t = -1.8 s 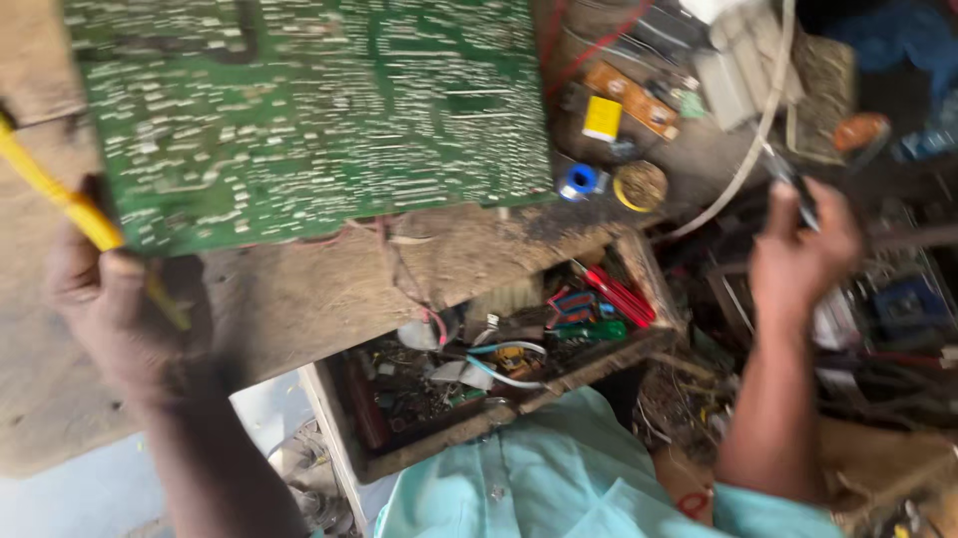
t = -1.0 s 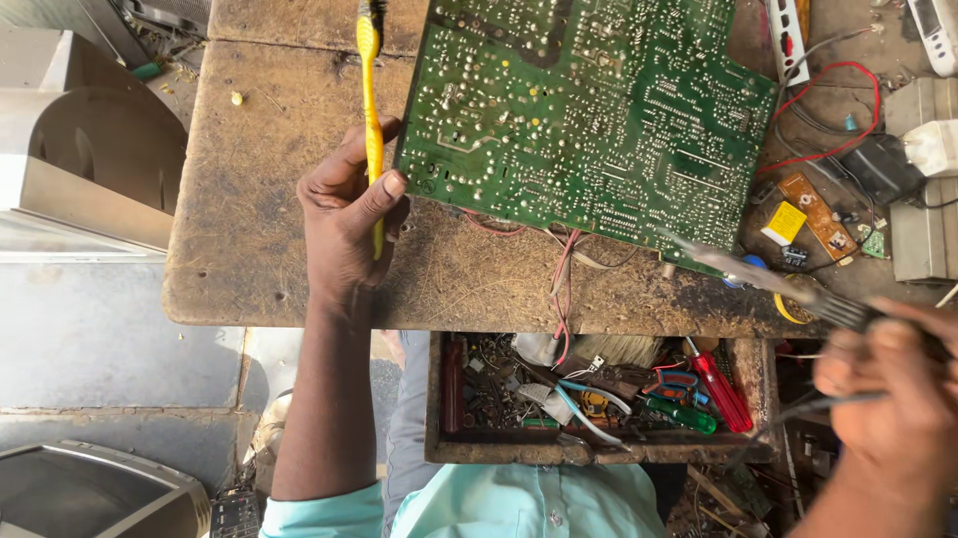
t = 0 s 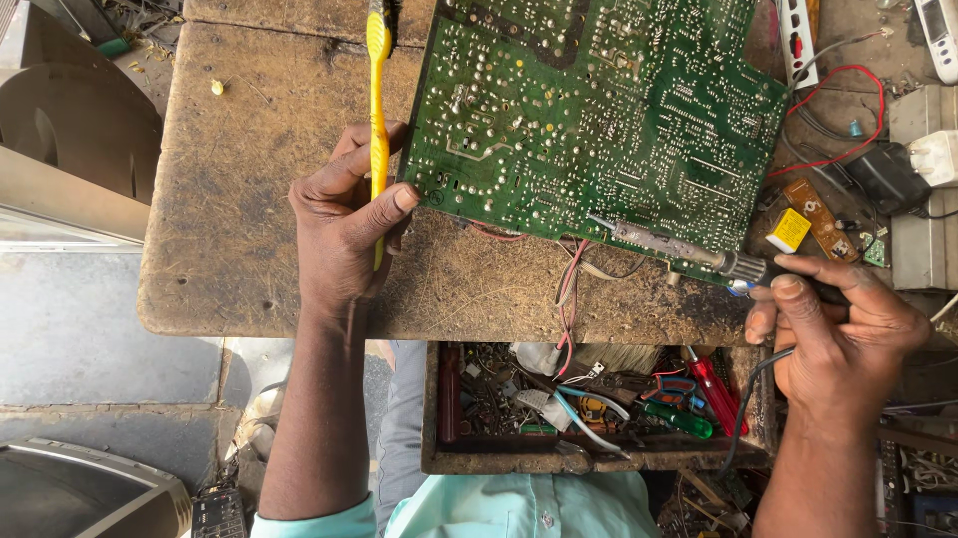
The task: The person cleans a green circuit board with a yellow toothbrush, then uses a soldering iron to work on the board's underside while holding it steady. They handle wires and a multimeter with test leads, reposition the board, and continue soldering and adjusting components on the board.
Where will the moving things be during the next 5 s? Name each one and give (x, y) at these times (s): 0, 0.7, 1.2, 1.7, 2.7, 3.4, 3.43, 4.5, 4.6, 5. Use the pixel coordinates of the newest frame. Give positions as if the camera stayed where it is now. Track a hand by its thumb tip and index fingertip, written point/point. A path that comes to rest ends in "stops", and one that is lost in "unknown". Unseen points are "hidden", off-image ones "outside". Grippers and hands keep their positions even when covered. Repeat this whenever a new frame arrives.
yellow toothbrush: (379, 134) (372, 122) (507, 255) (547, 232) (388, 204) (370, 177) (370, 177) (502, 215) (543, 223) (568, 242)
soldering iron: (737, 266) (716, 251) (692, 255) (682, 261) (712, 276) (702, 277) (702, 276) (697, 265) (696, 264) (723, 270)
left hand: (417, 193)/(403, 137) (389, 165)/(388, 125) (505, 293)/(497, 233) (521, 319)/(531, 239) (453, 252)/(360, 177) (445, 218)/(350, 152) (445, 218)/(350, 151) (500, 286)/(487, 225) (528, 303)/(527, 233) (553, 347)/(570, 289)
right hand: (782, 282)/(782, 270) (754, 264)/(758, 251) (726, 270)/(734, 249) (714, 278)/(720, 260) (759, 290)/(754, 286) (749, 292)/(746, 285) (749, 291)/(745, 284) (738, 281)/(743, 265) (736, 280)/(742, 264) (777, 283)/(773, 276)

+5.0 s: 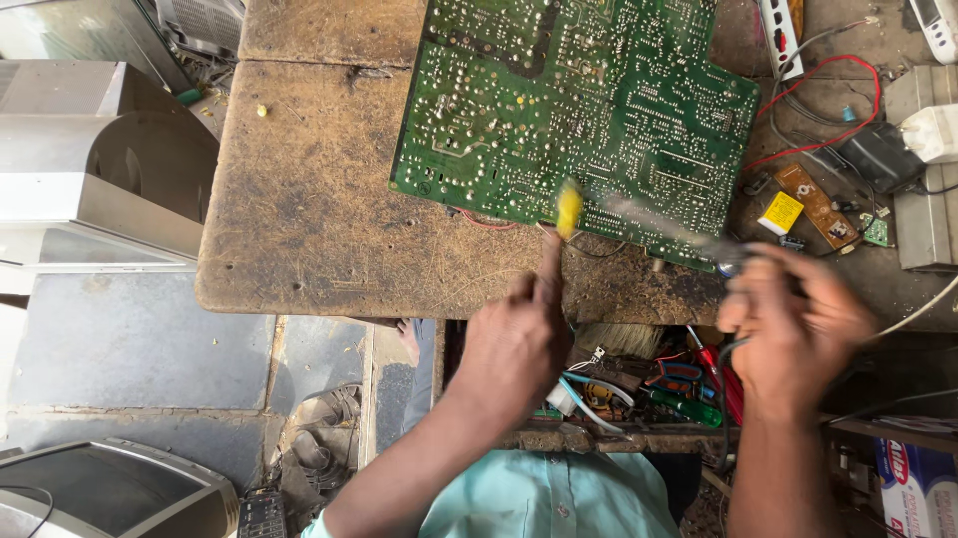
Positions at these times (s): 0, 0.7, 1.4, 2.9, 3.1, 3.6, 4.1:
yellow toothbrush: (564, 229) (577, 298) (350, 147) (371, 145) (356, 159) (554, 197) (573, 222)
soldering iron: (716, 250) (749, 244) (726, 229) (712, 216) (711, 217) (702, 219) (785, 217)
left hand: (555, 327)/(566, 271) (547, 330)/(555, 313) (397, 164)/(334, 126) (411, 179)/(355, 136) (387, 186)/(341, 144) (542, 293)/(535, 204) (534, 267)/(529, 247)
right hand: (767, 260)/(764, 253) (803, 265)/(788, 271) (784, 236)/(777, 237) (756, 224)/(759, 213) (752, 221)/(754, 214) (746, 222)/(745, 212) (848, 232)/(837, 249)

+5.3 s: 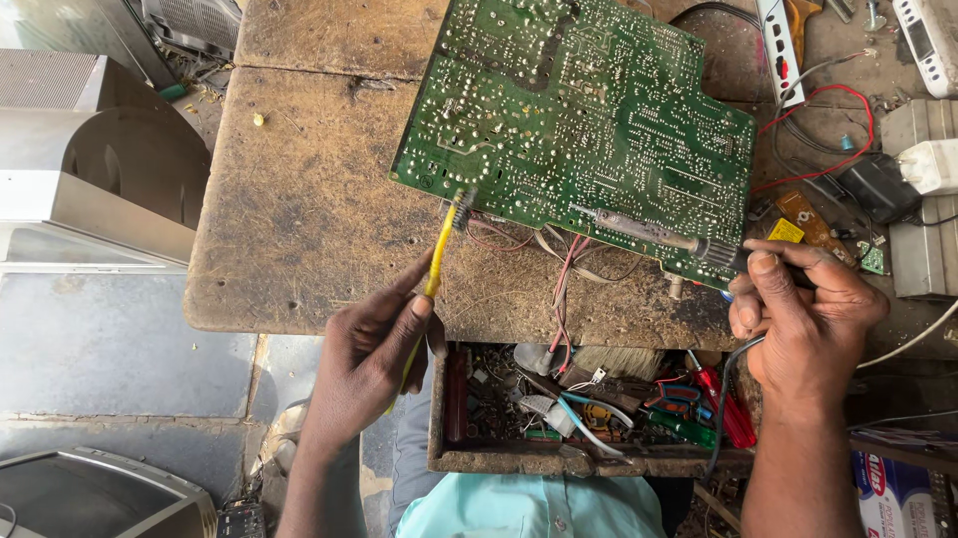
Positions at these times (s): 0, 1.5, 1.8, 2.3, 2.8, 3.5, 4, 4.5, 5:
yellow toothbrush: (433, 281) (590, 391) (451, 329) (356, 265) (357, 217) (350, 233) stops
soldering iron: (709, 250) (832, 266) outside outside (938, 321) (933, 339) stops
left hand: (427, 305)/(436, 259) (572, 412)/(614, 385) (414, 381)/(439, 333) (356, 301)/(350, 267) (387, 243)/(361, 219) (564, 220)/(573, 217) (565, 227)/(570, 216) (567, 230)/(580, 212) (561, 233)/(572, 219)
right hand: (760, 257)/(754, 246) (888, 306)/(881, 309) outside outside (934, 353)/outside (645, 248)/(654, 224) (643, 251)/(654, 228) (641, 251)/(653, 227) (933, 359)/outside

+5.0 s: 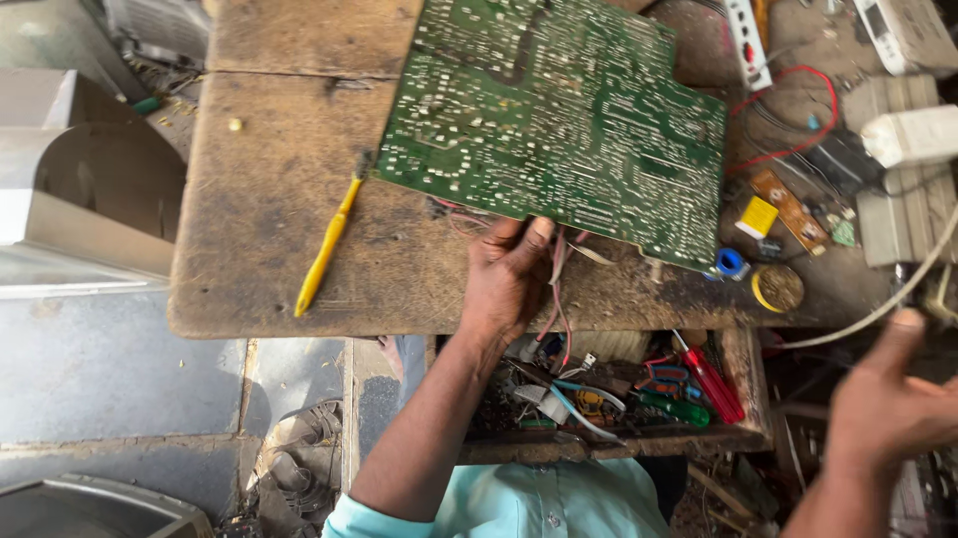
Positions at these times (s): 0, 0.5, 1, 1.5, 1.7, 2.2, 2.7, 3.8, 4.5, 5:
green circuit board: (554, 117) (551, 133) (555, 121) (552, 121) (553, 121) (548, 124) (536, 122) stops
soldering iron: (904, 287) (904, 287) hidden hidden hidden (865, 286) (686, 207) (667, 191) (667, 201) (679, 205)
left hand: (545, 224)/(554, 209) (518, 228)/(528, 228) (546, 222)/(557, 214) (546, 223)/(556, 216) (538, 226)/(546, 222) (545, 221)/(556, 216) (555, 230)/(565, 230) (555, 229)/(562, 236) (554, 226)/(565, 233) (555, 225)/(565, 225)
right hand: (902, 326)/(938, 335) (902, 350)/(933, 355) (885, 356)/(872, 375) (905, 386)/(888, 396) (908, 386)/(892, 391) (917, 330)/(904, 328) (792, 214)/(781, 217) (752, 196)/(749, 192) (752, 208)/(752, 204) (773, 210)/(762, 215)

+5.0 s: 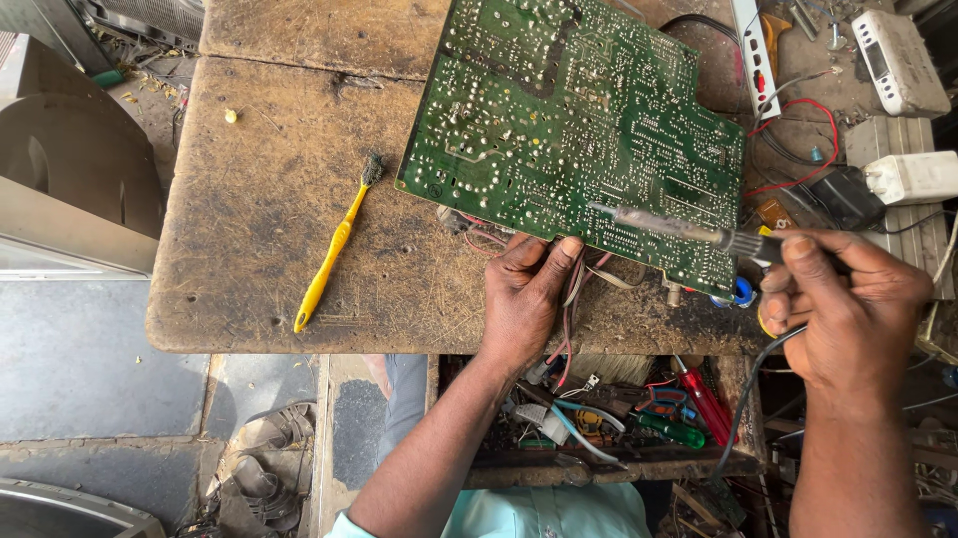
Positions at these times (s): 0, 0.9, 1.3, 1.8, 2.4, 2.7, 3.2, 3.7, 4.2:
soldering iron: (733, 242) (725, 254) (722, 252) (721, 250) (722, 246) (723, 251) (724, 245) (714, 237) (864, 264)
right hand: (797, 243)/(784, 246) (788, 253)/(774, 260) (775, 254)/(768, 251) (771, 256)/(775, 244) (771, 254)/(772, 242) (771, 258)/(773, 249) (773, 249)/(773, 240) (772, 242)/(779, 220) (932, 296)/(918, 288)

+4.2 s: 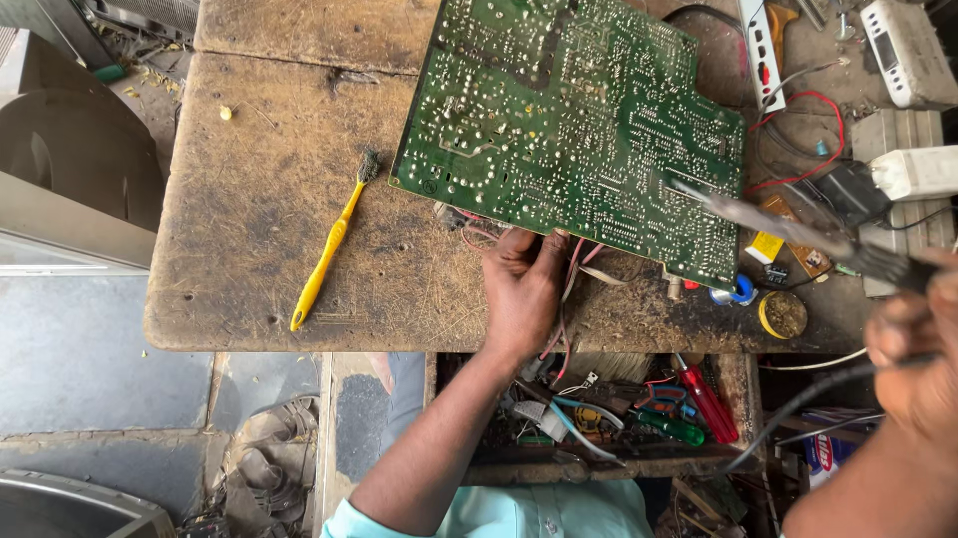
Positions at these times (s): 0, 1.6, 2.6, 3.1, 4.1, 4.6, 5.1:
soldering iron: (868, 260) (953, 402) (890, 324) (909, 354) stops
small white connector: hidden (562, 262) (586, 268) (592, 275) (611, 293) stops
left hand: (561, 230)/(571, 231) (555, 278)/(551, 255) (583, 278)/(565, 236) (586, 286)/(580, 248) (593, 297)/(611, 273) (599, 293)/(606, 281) (595, 294)/(599, 286)
right hand: (938, 293)/(924, 285) outside (893, 359)/(908, 348) (625, 322)/(642, 288) (614, 301)/(623, 294) (604, 307)/(625, 297) (605, 304)/(619, 312)

